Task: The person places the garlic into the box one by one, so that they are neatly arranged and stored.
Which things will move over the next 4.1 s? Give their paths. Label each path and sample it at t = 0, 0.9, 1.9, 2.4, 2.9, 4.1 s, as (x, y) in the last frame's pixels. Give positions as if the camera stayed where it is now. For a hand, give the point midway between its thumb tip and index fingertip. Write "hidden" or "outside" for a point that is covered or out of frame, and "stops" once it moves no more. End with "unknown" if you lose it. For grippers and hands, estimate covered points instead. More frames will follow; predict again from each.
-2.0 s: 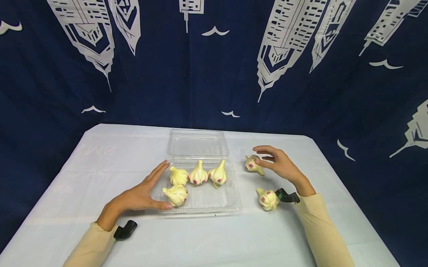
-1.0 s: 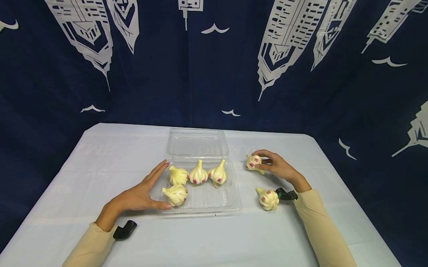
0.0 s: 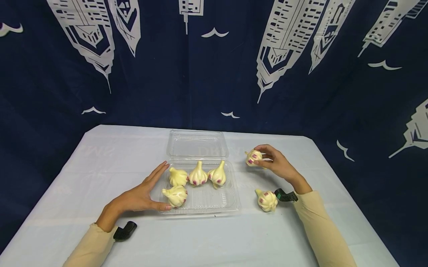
garlic bulb with purple spots: (254, 158) (240, 164) (222, 179) (213, 184) (204, 191) (197, 197)
right hand: (259, 156) (243, 162) (223, 179) (214, 185) (205, 190) (198, 192)

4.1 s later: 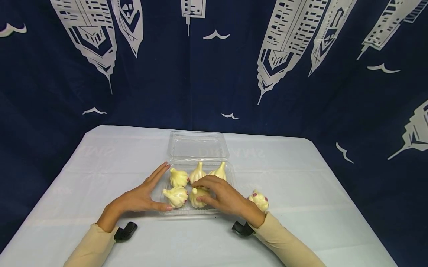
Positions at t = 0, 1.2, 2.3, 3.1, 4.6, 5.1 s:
garlic bulb with purple spots: (258, 202) (258, 202) (258, 204) (259, 198) (226, 190) (222, 194)
right hand: (199, 192) (242, 186) (257, 195) (259, 191) (226, 190) (222, 193)

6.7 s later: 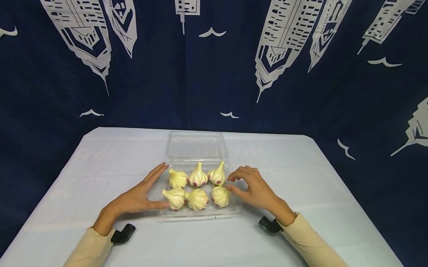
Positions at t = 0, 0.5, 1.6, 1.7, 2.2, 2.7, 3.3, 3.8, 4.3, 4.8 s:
clear plastic clamshell box: (198, 174) (198, 174) (198, 174) (198, 173) (199, 166) (200, 170) (201, 185) (200, 187) stops
left hand: (172, 183) (169, 160) (173, 149) (172, 149) (169, 137) (166, 148) (162, 182) (168, 202) stops
right hand: (232, 184) (238, 157) (230, 149) (230, 148) (236, 139) (244, 148) (249, 179) (244, 199) (242, 201) (241, 202)

